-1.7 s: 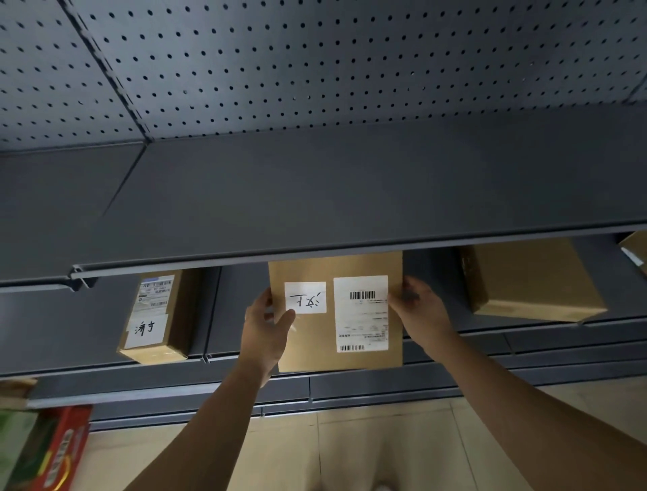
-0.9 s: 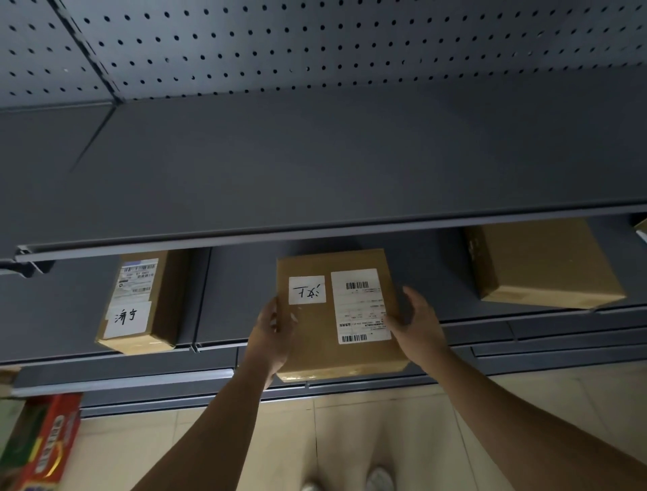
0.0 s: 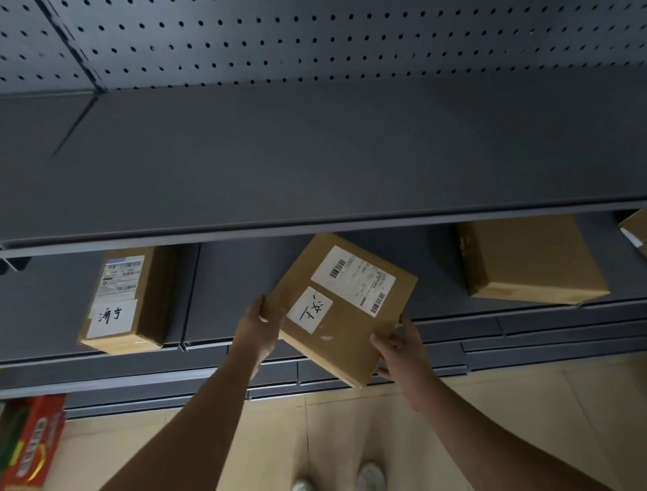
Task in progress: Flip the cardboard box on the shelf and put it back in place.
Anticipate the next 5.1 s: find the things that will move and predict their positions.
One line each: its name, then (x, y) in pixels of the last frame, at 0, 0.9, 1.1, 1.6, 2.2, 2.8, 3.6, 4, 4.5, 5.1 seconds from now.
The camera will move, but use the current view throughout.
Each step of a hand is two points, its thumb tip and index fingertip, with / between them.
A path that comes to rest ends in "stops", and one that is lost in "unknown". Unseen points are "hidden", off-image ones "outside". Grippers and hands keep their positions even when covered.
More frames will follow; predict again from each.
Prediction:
flat cardboard box labeled 汶上: (342, 307) (336, 301) (342, 301) (340, 314) (345, 338) (353, 343) (356, 352) (334, 355) (281, 292) (274, 281)
left hand: (282, 306)/(263, 295) (275, 309)/(248, 313) (281, 289)/(270, 288) (281, 312)/(279, 315) (261, 393)/(260, 371) (232, 462)/(232, 416) (230, 470)/(233, 425) (237, 428)/(227, 392) (225, 311)/(226, 305) (228, 286)/(218, 285)
right hand: (372, 338)/(390, 314) (370, 321)/(376, 313) (382, 318)/(389, 315) (393, 320)/(394, 318) (439, 374)/(432, 348) (486, 419)/(485, 387) (509, 445)/(491, 390) (430, 393)/(425, 361) (321, 291)/(316, 292) (305, 277)/(318, 273)

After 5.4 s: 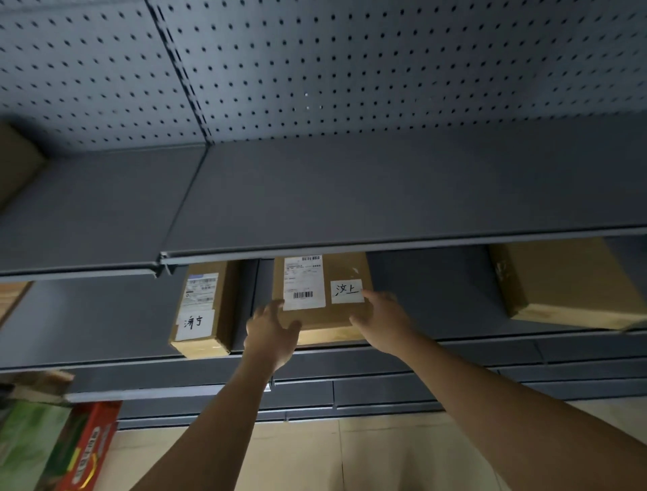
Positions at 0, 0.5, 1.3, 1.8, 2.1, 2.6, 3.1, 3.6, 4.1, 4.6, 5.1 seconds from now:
flat cardboard box labeled 济宁: (566, 282) (566, 282) (566, 282) (560, 277) (538, 286) (537, 294) (540, 300) (553, 304) (561, 289) (533, 287) (544, 306)
left hand: (300, 319)/(284, 299) (372, 336)/(358, 302) outside/(644, 337) (603, 311)/(564, 289) (551, 305)/(514, 291) (575, 336)/(537, 324) (576, 338)/(538, 323) (588, 336)/(556, 322) (612, 283)/(557, 285) (566, 304)/(534, 275) (564, 298)/(565, 272)
right hand: (350, 316)/(361, 288) (410, 347)/(416, 298) outside outside (639, 311)/(646, 282) outside/(646, 308) outside outside outside (645, 298)/(643, 269) outside

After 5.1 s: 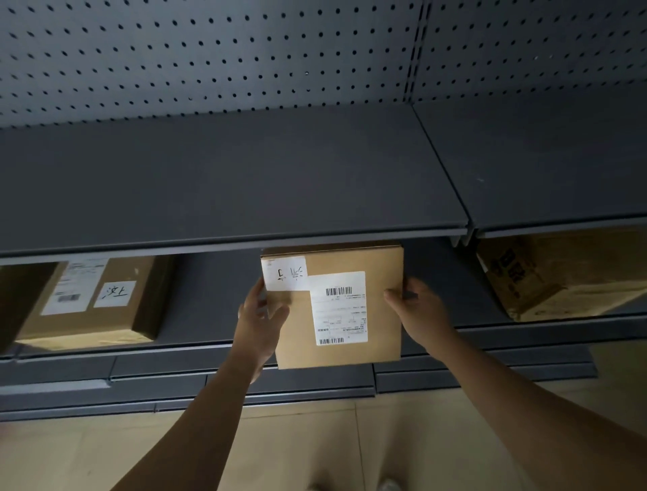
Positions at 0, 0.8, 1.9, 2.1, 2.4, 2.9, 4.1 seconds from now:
flat cardboard box labeled 济宁: (335, 307) (341, 309) (346, 309) (351, 306) (348, 309) (350, 310) (362, 371)
left hand: (286, 305)/(284, 278) (293, 315)/(283, 303) (303, 318)/(279, 310) (316, 339)/(285, 338) (335, 349)/(299, 356) (304, 301)/(278, 289) (280, 399)/(275, 379)
right hand: (387, 290)/(389, 285) (387, 327)/(410, 312) (376, 329)/(411, 314) (367, 353)/(396, 346) (399, 323)/(438, 307) (397, 312)/(415, 319) (446, 376)/(446, 355)

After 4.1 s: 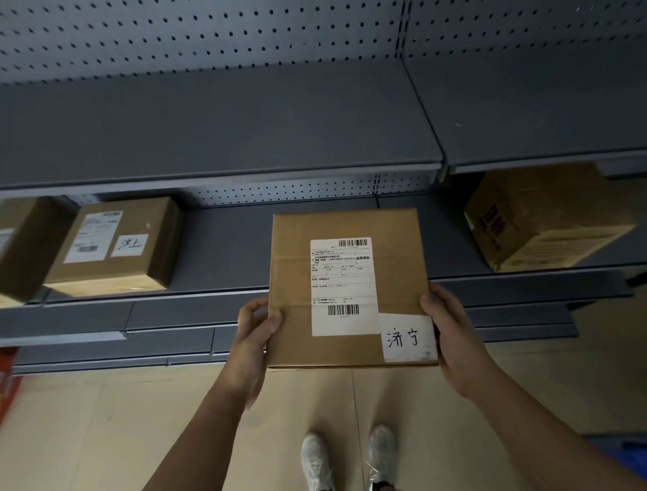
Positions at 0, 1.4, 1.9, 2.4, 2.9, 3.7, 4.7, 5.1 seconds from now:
flat cardboard box labeled 济宁: (350, 289) (354, 288) (347, 297) (313, 286) (305, 247) (302, 241) stops
left hand: (281, 313)/(277, 303) (243, 351)/(242, 322) (248, 349)/(246, 323) (254, 307)/(251, 301) (263, 251)/(260, 248) (269, 263)/(252, 250) (473, 294)/(466, 263) (584, 279)/(561, 251)
right hand: (422, 297)/(424, 284) (477, 324)/(474, 284) (448, 318)/(447, 287) (367, 283)/(367, 272) (341, 239)/(337, 236) (335, 260)/(344, 242) (533, 325)/(550, 291) (645, 307)/outside

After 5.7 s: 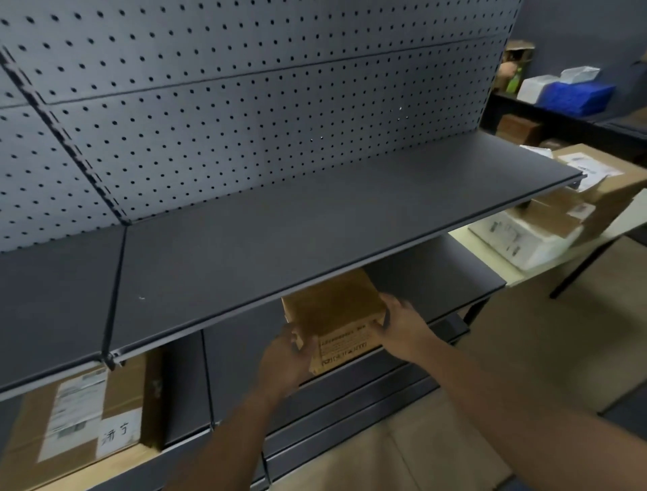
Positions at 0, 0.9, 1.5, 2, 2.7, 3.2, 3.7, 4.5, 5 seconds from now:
worn printed cube-shaped cardboard box: (336, 319) (325, 319) (323, 334) (315, 339) (314, 331) (309, 338) (316, 338) (327, 356) (327, 366)
left hand: (314, 336)/(302, 328) (307, 342)/(283, 335) (315, 372)/(284, 357) (290, 349)/(280, 346) (298, 369)/(276, 347) (305, 390)/(290, 375) (294, 366)/(284, 359) (321, 431)/(298, 405) outside/(285, 442)
right hand: (369, 321)/(379, 290) (346, 317)/(357, 301) (349, 366)/(355, 332) (346, 323)/(347, 326) (353, 342)/(357, 320) (355, 374)/(355, 355) (350, 335)/(350, 329) (390, 385)/(387, 350) (411, 427)/(409, 375)

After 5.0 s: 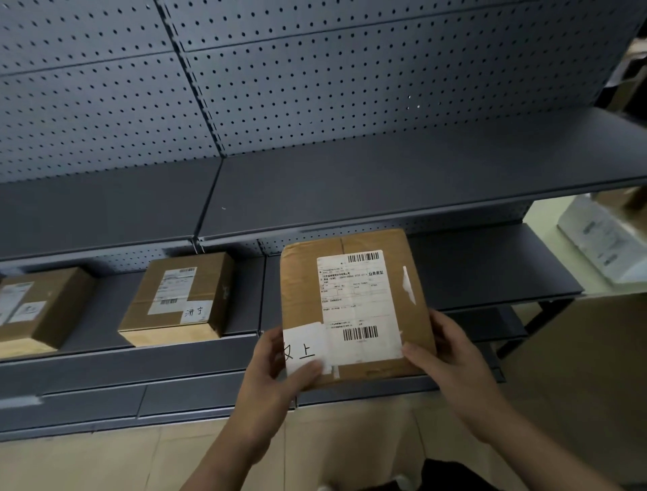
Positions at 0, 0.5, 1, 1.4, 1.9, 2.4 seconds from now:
worn printed cube-shaped cardboard box: (356, 307) (355, 308) (355, 310) (356, 309) (346, 278) (342, 276)
left hand: (321, 368)/(300, 329) (325, 369)/(301, 331) (325, 371)/(299, 331) (322, 362)/(305, 328) (319, 303)/(313, 287) (316, 273)/(316, 268)
right hand: (403, 350)/(415, 312) (403, 355)/(414, 313) (408, 359)/(415, 314) (400, 350)/(412, 314) (376, 289)/(384, 272) (365, 261)/(368, 258)

